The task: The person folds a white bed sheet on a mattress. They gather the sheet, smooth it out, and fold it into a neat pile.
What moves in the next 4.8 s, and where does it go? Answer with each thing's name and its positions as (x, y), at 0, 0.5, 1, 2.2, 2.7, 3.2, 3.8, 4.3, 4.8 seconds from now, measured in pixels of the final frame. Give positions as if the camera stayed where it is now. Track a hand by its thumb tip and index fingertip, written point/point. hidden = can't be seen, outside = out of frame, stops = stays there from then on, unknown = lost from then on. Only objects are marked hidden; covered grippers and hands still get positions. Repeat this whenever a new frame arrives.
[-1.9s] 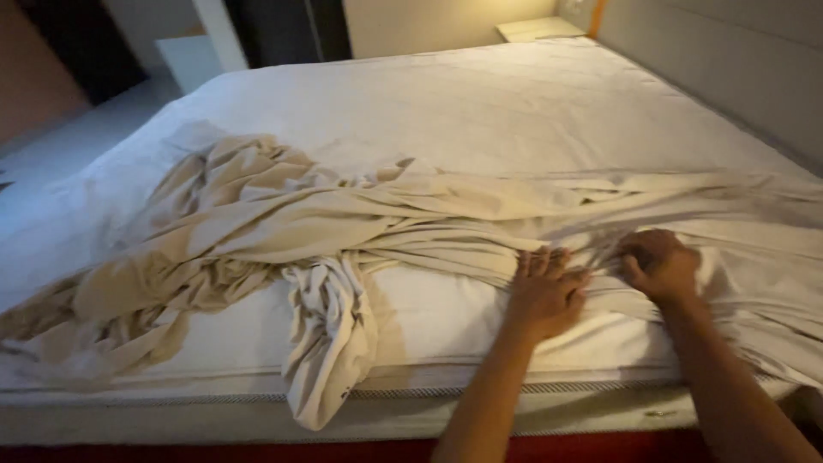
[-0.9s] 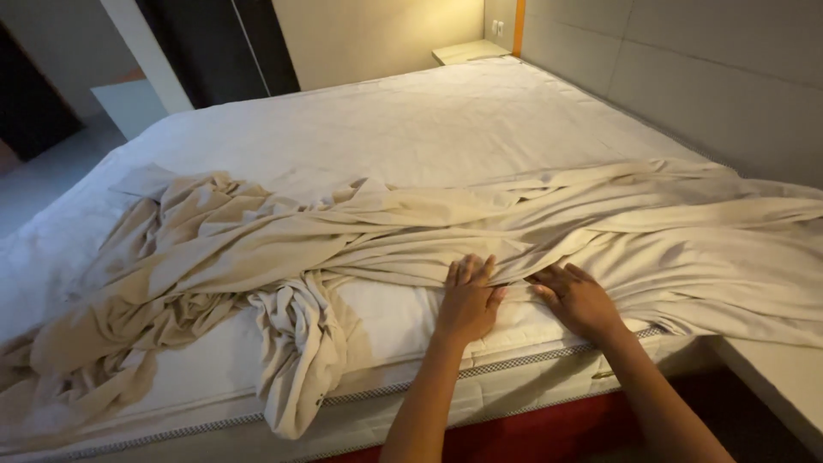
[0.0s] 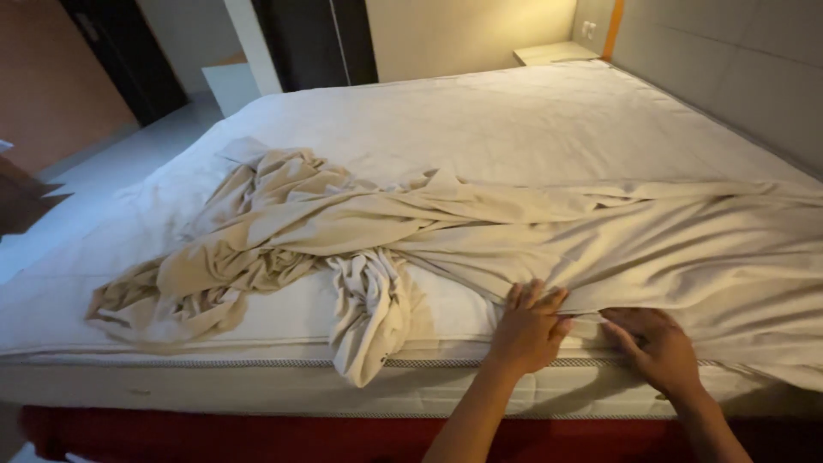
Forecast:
white bed sheet: (463, 238) (421, 237) (414, 229) (410, 219) (394, 211) (375, 206) (326, 208) (323, 217) (334, 213)
left hand: (568, 321)/(565, 292) (478, 312)/(489, 284) (385, 281)/(365, 252) (378, 280)/(352, 256) (371, 262)/(334, 243) (362, 267)/(341, 245) (343, 262)/(339, 238) (332, 274)/(333, 250) (342, 267)/(343, 244)
right hand: (609, 327)/(608, 313) (512, 295)/(524, 257) (425, 272)/(435, 241) (424, 268)/(430, 241) (370, 246)/(363, 220) (375, 244)/(365, 218) (390, 245)/(381, 223) (384, 252)/(380, 228) (399, 258)/(390, 236)

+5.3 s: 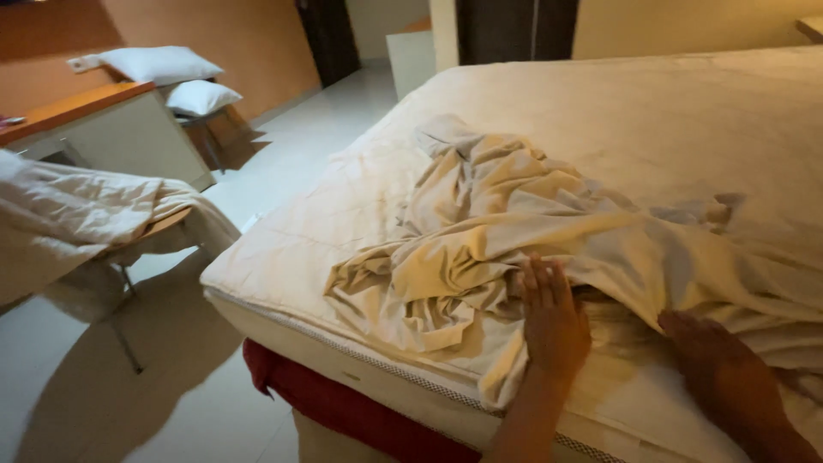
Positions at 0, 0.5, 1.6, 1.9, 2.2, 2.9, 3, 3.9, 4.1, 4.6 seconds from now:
white bed sheet: (604, 264) (583, 253) (518, 241) (502, 236) (509, 245) (511, 249) (507, 247) (479, 213) (478, 209) (485, 207)
left hand: (584, 301)/(553, 260) (553, 293)/(535, 246) (442, 292)/(436, 261) (397, 275)/(364, 251) (396, 283)/(377, 265) (394, 301)/(375, 281) (407, 308)/(374, 275) (406, 227)/(396, 210) (410, 211)/(402, 195) (406, 222)/(390, 194)
right hand: (695, 364)/(670, 321) (569, 314)/(583, 266) (442, 284)/(445, 242) (400, 269)/(410, 231) (401, 278)/(407, 261) (412, 298)/(406, 264) (422, 300)/(418, 250) (412, 220)/(415, 200) (418, 210)/(423, 188) (419, 215)/(425, 183)

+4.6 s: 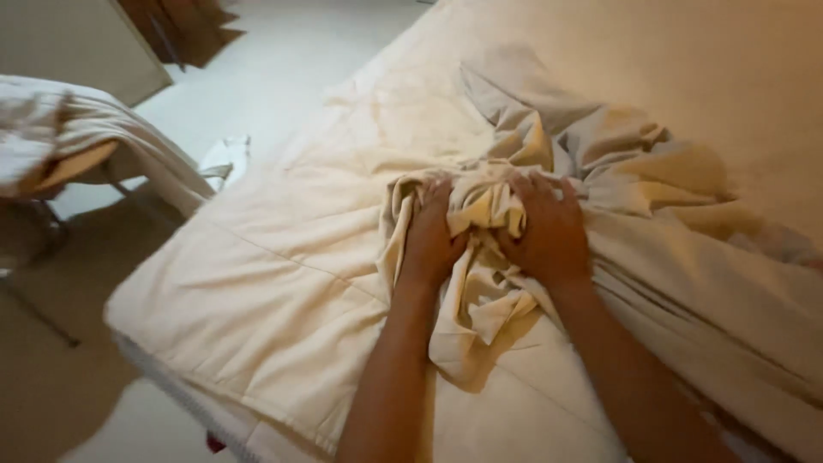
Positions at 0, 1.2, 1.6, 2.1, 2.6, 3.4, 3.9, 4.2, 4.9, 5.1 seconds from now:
white bed sheet: (617, 238) (732, 281) (756, 316) (766, 320) (776, 331) (818, 319) (758, 300) (746, 286) (810, 315) outside
left hand: (468, 230)/(449, 181) (445, 323)/(426, 274) (447, 328)/(440, 277) (446, 322)/(438, 284) (455, 325)/(439, 288) (598, 298)/(594, 251) (705, 289)/(700, 192) (703, 273)/(698, 216) (715, 274)/(765, 226) (726, 297)/(768, 244)
right hand: (496, 227)/(517, 177) (528, 307)/(541, 252) (655, 338)/(689, 293) (657, 338)/(695, 299) (653, 342)/(690, 304) (721, 305)/(756, 260) (761, 290)/outside (772, 276)/(813, 237) outside outside

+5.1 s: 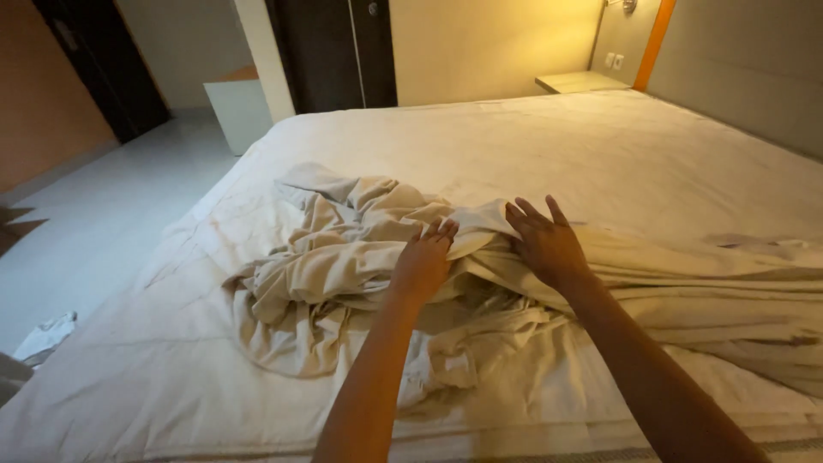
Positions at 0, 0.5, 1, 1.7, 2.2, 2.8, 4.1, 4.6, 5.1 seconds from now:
white bed sheet: (502, 264) (508, 285) (511, 287) (503, 296) (491, 277) (483, 283) (485, 269) (487, 259) (479, 235)
left hand: (452, 261)/(455, 225) (452, 313)/(460, 273) (473, 364)/(481, 328) (502, 333)/(464, 272) (472, 274)/(452, 243) (459, 293)/(448, 282) (454, 295)/(440, 279) (464, 257)/(450, 247) (466, 138)/(458, 108)
right hand: (514, 245)/(508, 212) (518, 294)/(516, 255) (536, 353)/(529, 322) (555, 288)/(552, 252) (514, 247)/(516, 221) (490, 274)/(487, 255) (526, 268)/(530, 248) (528, 235)/(523, 213) (536, 96)/(522, 87)

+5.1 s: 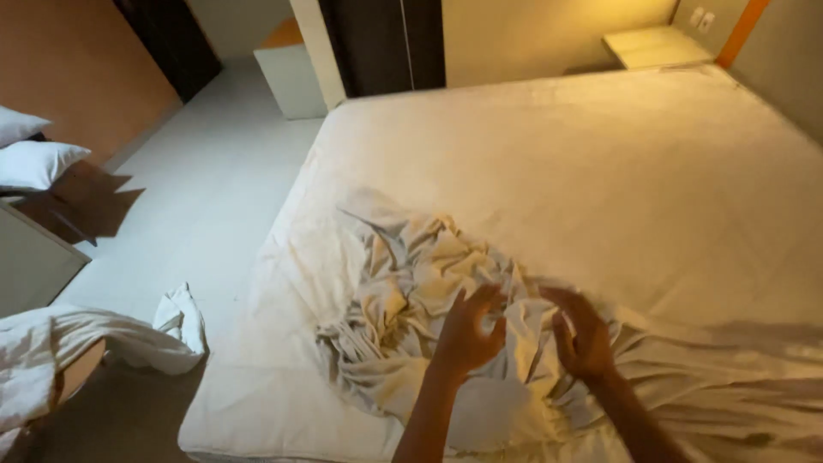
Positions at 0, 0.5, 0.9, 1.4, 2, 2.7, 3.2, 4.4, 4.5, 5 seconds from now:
left hand: (503, 320)/(499, 288) (375, 307)/(374, 267) (263, 316)/(269, 268) (206, 282)/(205, 236) (121, 251)/(124, 209) (49, 261)/(55, 215) (146, 235)/(153, 191) (225, 220)/(245, 175) (241, 202)/(255, 158) (256, 172)/(283, 136)
right hand: (557, 314)/(549, 292) (479, 274)/(475, 251) (334, 281)/(354, 231) (269, 238)/(290, 194) (153, 198)/(173, 163) (161, 266)/(177, 233) (141, 247)/(168, 208) (158, 171)/(176, 124) (174, 152)/(187, 100) (228, 178)/(245, 137)

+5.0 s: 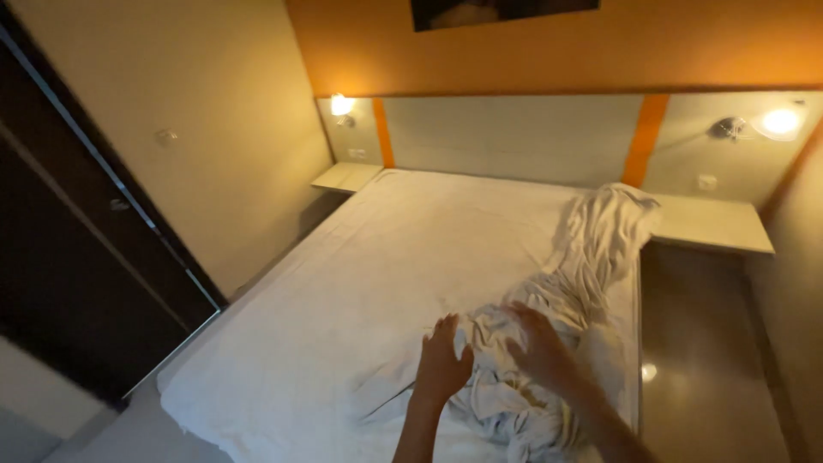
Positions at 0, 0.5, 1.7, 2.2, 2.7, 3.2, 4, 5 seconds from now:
white bed sheet: (547, 322) (547, 322) (547, 322) (547, 322) (540, 348) (541, 348) (550, 336) (510, 372)
left hand: (469, 348)/(453, 316) (466, 366)/(457, 331) (435, 341)/(432, 320) (448, 353)/(442, 330) (457, 357)/(451, 331) (448, 370)/(441, 341) (452, 375)/(442, 349) (424, 365)/(425, 347)
right hand: (509, 342)/(506, 307) (530, 355)/(537, 323) (478, 319)/(484, 304) (469, 337)/(474, 321) (465, 342)/(479, 325) (457, 351)/(472, 334) (458, 358)/(474, 341) (442, 358)/(450, 347)

